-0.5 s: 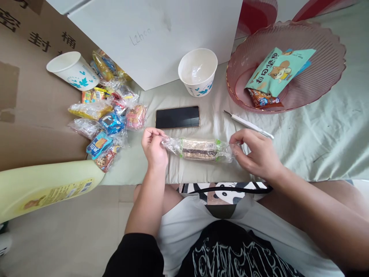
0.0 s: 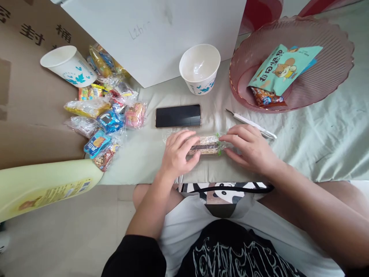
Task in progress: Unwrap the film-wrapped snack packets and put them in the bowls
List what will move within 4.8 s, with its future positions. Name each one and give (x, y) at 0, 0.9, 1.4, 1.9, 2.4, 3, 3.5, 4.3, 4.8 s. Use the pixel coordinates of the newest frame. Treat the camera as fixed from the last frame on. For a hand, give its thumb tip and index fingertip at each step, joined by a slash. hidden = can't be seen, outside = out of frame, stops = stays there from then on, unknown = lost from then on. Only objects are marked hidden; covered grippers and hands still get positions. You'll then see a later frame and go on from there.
green-edged cracker packets: (204, 145) (207, 160) (222, 151) (240, 150) (329, 52) (284, 93) stops
clear plastic film: (201, 145) (203, 158) (198, 144) (164, 138) (183, 141) (201, 181) (216, 151) (205, 149) (214, 146)
left hand: (196, 155)/(199, 146) (195, 153)/(193, 159) (171, 141)/(175, 148) (111, 132)/(130, 129) (146, 126)/(150, 134) (190, 166)/(190, 174) (161, 125)/(175, 120) (174, 131)/(169, 130) (191, 148)/(186, 134)
right hand: (224, 151)/(217, 144) (216, 156)/(214, 137) (251, 127)/(217, 124) (249, 128)/(222, 128) (303, 91)/(338, 37) (213, 185)/(206, 143) (233, 137)/(239, 125) (239, 135)/(235, 137) (238, 136)/(236, 138)

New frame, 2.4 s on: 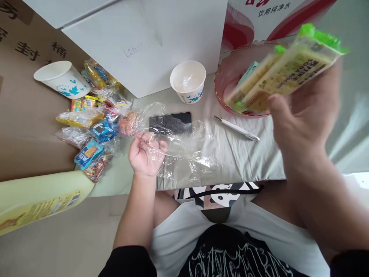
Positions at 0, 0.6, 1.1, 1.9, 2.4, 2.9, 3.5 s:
green-edged cracker packets: (288, 69) (260, 100) stops
clear plastic film: (176, 146) (193, 183) (207, 155) (197, 153) (205, 149) (205, 150) (201, 149)
left hand: (140, 134)/(143, 141) (183, 169)/(183, 178) (154, 132)/(168, 127) (167, 137)/(162, 136) (184, 152)/(179, 140) (184, 154)/(177, 138) (171, 137)/(166, 133)
right hand: (270, 100)/(288, 60) (205, 187)/(196, 147) (221, 140)/(226, 130) (226, 138)/(223, 140) (226, 139)/(224, 141) (227, 139)/(225, 140) (229, 135)/(228, 137)

